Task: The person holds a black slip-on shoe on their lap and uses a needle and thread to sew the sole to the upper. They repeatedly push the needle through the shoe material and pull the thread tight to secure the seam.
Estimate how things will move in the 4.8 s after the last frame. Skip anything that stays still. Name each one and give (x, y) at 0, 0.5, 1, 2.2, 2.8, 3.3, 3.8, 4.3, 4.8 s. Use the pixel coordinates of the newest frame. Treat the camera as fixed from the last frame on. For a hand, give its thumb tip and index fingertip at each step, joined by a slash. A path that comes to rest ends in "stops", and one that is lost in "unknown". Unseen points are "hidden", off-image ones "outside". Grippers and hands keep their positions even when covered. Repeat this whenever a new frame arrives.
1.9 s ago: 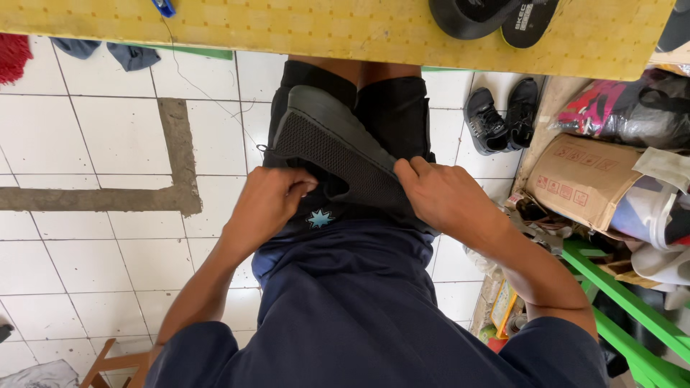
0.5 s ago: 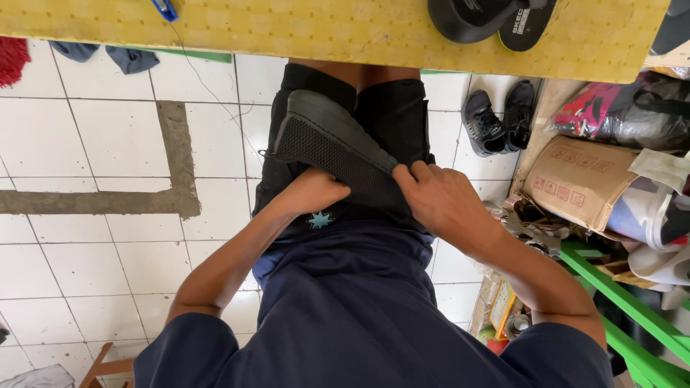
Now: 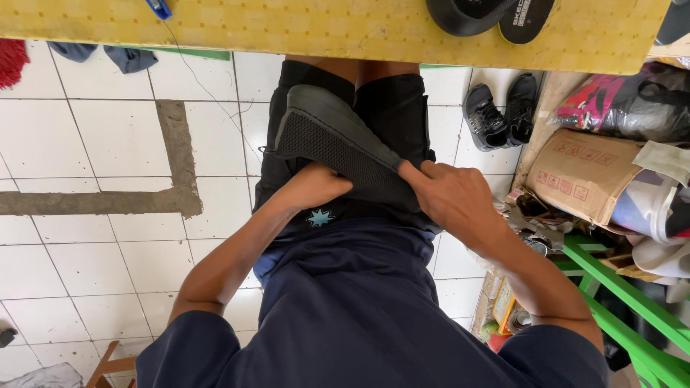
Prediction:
sewing needle (stitching awl): hidden (404, 176) (448, 178) hidden hidden hidden hidden hidden (448, 165)
thin black thread: hidden hidden (426, 182) hidden hidden (405, 191) (438, 198) (435, 196) hidden
left hand: (354, 190)/(352, 182) (342, 190)/(328, 199) (333, 180)/(324, 197) (327, 184)/(332, 191) (320, 183)/(301, 188) (327, 172)/(340, 173) (330, 174)/(334, 187) (336, 186)/(343, 195) (325, 211)/(328, 203)
right hand: (420, 180)/(407, 173) (437, 189)/(433, 199) (491, 209)/(466, 183) (480, 181)/(476, 152) (403, 199)/(446, 214) (405, 193)/(399, 196) (410, 197)/(434, 194) (405, 194)/(435, 203) (456, 167)/(455, 164)

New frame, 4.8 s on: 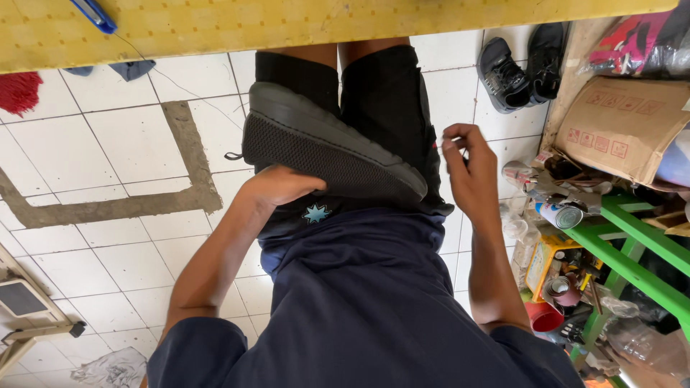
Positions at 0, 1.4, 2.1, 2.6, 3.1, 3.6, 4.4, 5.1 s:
sewing needle (stitching awl): (442, 145) (398, 173) (390, 176) hidden hidden hidden hidden hidden
left hand: (323, 204)/(325, 195) (339, 195)/(350, 181) (346, 193)/(356, 178) (352, 187)/(358, 176) (354, 190)/(359, 178) (321, 168)/(316, 148) (333, 180)/(321, 200) (336, 162)/(330, 181)
right hand: (451, 147)/(450, 143) (414, 183)/(404, 178) (407, 178)/(408, 184) (391, 179)/(388, 176) (387, 181)/(385, 172) (390, 188)/(385, 177) (396, 179)/(398, 171) (401, 176)/(398, 171)

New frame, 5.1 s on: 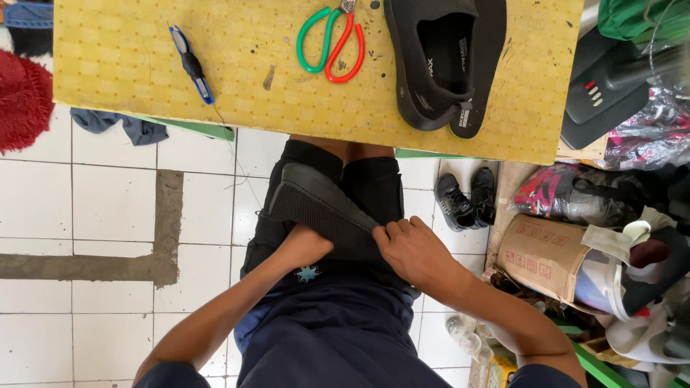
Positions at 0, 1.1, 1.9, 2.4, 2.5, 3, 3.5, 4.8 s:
thin black thread: hidden hidden (401, 250) (416, 245) (411, 243) (399, 239) (386, 230) (414, 247)
right hand: (390, 248)/(388, 243) (406, 235)/(390, 231) (423, 236)/(419, 247) (425, 237)/(420, 247) (422, 236)/(416, 247) (424, 258)/(415, 235) (417, 250)/(396, 235) (392, 249)/(422, 263)

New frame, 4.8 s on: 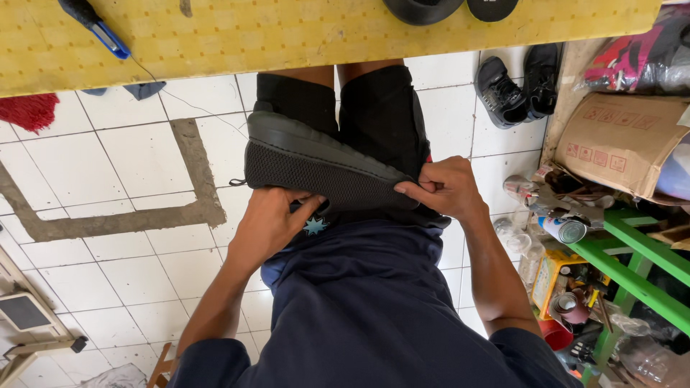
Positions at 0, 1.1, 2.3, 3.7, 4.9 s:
thin black thread: (427, 183) (422, 171) (451, 121) hidden hidden
left hand: (322, 203)/(321, 210) (336, 172)/(358, 168) (330, 180)/(342, 186) (310, 181)/(311, 177) (306, 176)/(302, 175)
right hand: (399, 190)/(438, 202) (400, 190)/(414, 185) (470, 152)/(468, 134) (422, 177)/(409, 175) (407, 179)/(418, 187)

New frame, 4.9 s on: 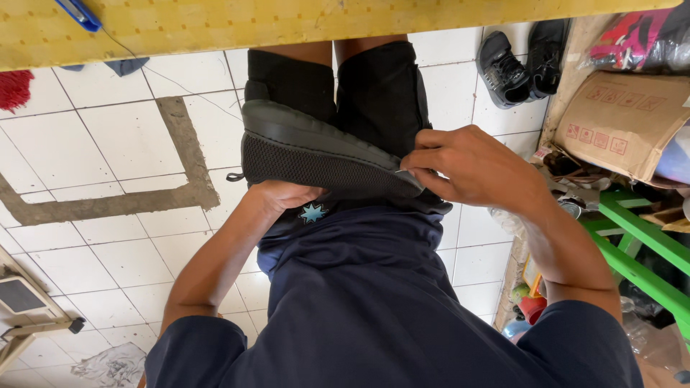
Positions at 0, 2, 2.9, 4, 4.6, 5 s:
left hand: (302, 164)/(297, 163) (319, 187)/(320, 198) (326, 184)/(339, 177) (323, 171)/(327, 180) (316, 176)/(323, 188) (312, 173)/(323, 173)
right hand: (410, 173)/(422, 181) (405, 190)/(399, 180) (426, 168)/(409, 170) (452, 192)/(436, 149) (448, 187)/(443, 202) (530, 175)/(529, 145)

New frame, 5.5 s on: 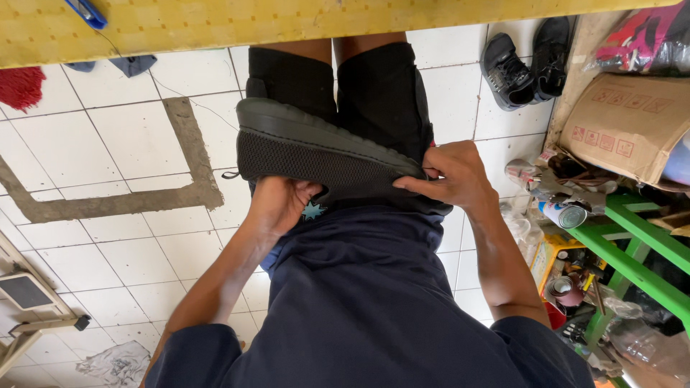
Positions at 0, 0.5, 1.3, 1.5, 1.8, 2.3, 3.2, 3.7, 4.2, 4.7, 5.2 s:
black mesh slip-on shoe: (321, 154) (320, 150) (314, 164) (313, 165) (314, 163) (315, 165) (317, 171) stops
left hand: (299, 173)/(313, 170) (302, 193)/(321, 187) (305, 196)/(321, 190) (305, 198)/(318, 191) (286, 205)/(299, 196) (292, 202)/(300, 191) (299, 198)/(300, 188) (298, 199)/(299, 189) (300, 200)/(299, 193) (300, 200)/(300, 197) (299, 203)/(299, 203)
right hand: (397, 187)/(436, 185) (397, 189)/(419, 199) (389, 183)/(410, 171) (392, 180)/(410, 170) (393, 180)/(405, 169) (446, 164)/(430, 148) (416, 181)/(401, 172) (414, 176)/(402, 175) (413, 175)/(403, 174) (401, 174)/(403, 177) (398, 176)/(413, 185)

